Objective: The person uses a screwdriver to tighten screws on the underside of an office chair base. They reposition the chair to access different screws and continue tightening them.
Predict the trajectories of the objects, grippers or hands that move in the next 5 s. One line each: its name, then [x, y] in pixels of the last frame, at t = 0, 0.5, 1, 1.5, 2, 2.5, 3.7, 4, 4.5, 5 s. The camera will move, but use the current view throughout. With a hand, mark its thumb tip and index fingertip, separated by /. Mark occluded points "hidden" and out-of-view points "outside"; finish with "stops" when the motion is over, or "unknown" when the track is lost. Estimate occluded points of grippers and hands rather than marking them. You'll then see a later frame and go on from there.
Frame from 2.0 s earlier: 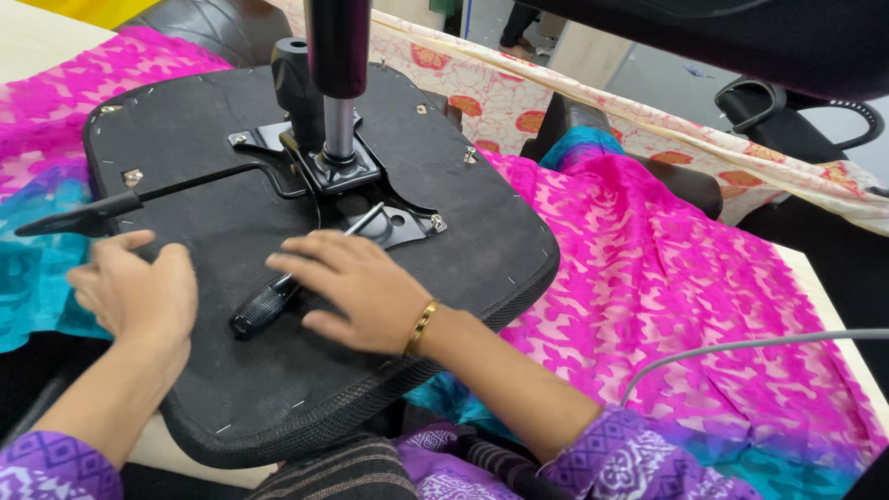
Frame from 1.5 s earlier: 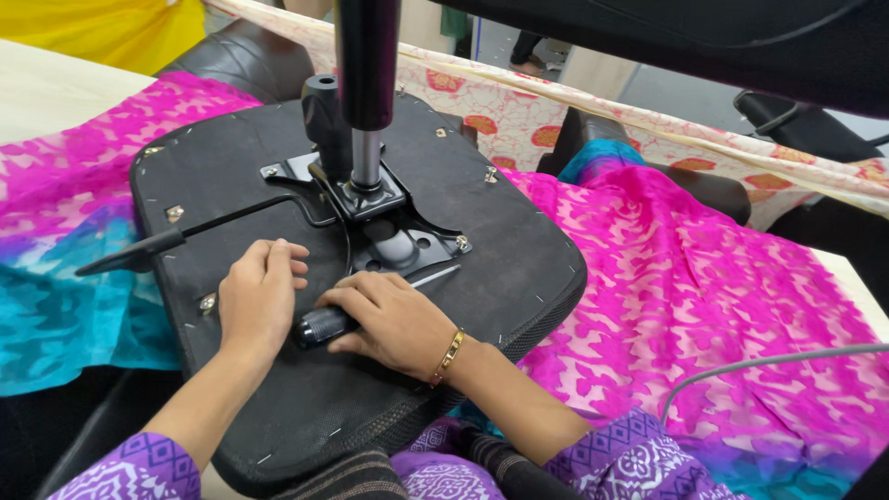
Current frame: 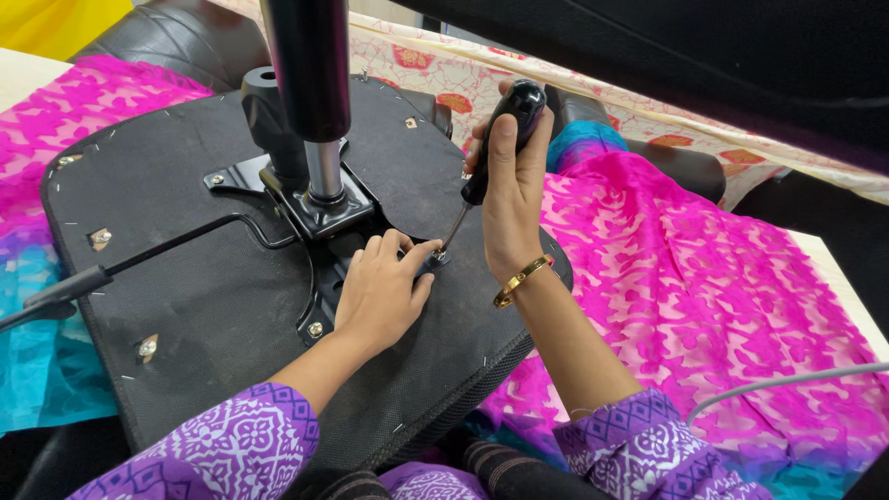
black-handled screwdriver: [486, 160] [481, 155] [494, 164] [466, 163] [469, 161] [482, 167] [469, 163] [483, 166] stops
left hand: [430, 277]/[437, 241] [451, 259]/[433, 253] [444, 256]/[439, 252] [445, 255]/[440, 249] [443, 252]/[437, 248] [443, 251]/[436, 248] [443, 263]/[434, 253] stops
right hand: [508, 120]/[501, 92] [488, 125]/[488, 107] [471, 163]/[535, 112] [435, 172]/[475, 165] [458, 186]/[476, 145] [446, 187]/[473, 160] [444, 179]/[463, 169] [456, 179]/[478, 171] [465, 185]/[487, 179] [457, 190]/[478, 181]

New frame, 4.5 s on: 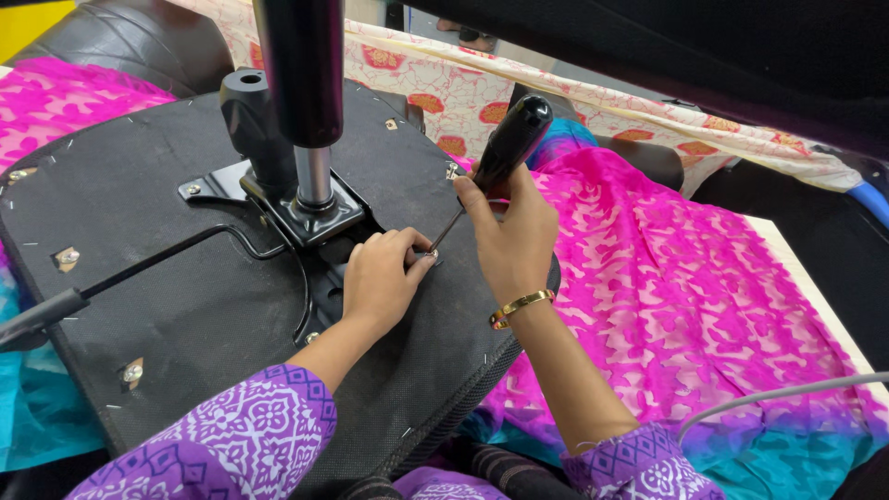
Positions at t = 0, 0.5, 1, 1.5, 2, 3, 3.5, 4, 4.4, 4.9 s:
black-handled screwdriver: [495, 165] [490, 165] [477, 156] [460, 152] [457, 174] [473, 165] [470, 164] [457, 162] [468, 165] [465, 149]
right hand: [461, 180]/[481, 173] [454, 184]/[472, 175] [435, 175]/[470, 172] [438, 176]/[452, 146] [423, 190]/[466, 187] [438, 177]/[464, 178] [433, 178]/[455, 175] [426, 180]/[446, 173] [428, 175]/[449, 184] [431, 168]/[446, 181]

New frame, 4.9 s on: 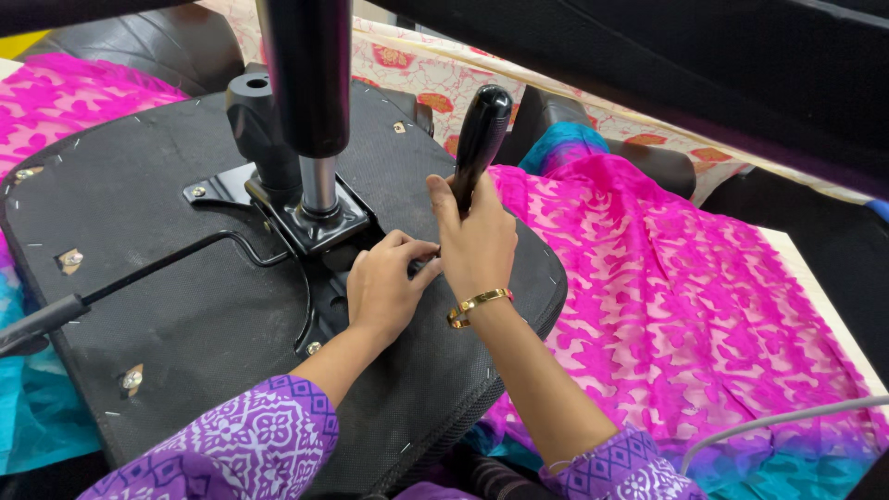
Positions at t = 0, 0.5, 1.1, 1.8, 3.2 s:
black-handled screwdriver: [472, 160] [452, 162] [465, 181] [492, 185] [484, 179]
right hand: [436, 179]/[451, 192] [461, 191]/[475, 148] [440, 203]/[473, 182] [459, 193]/[489, 167] [454, 204]/[479, 185]

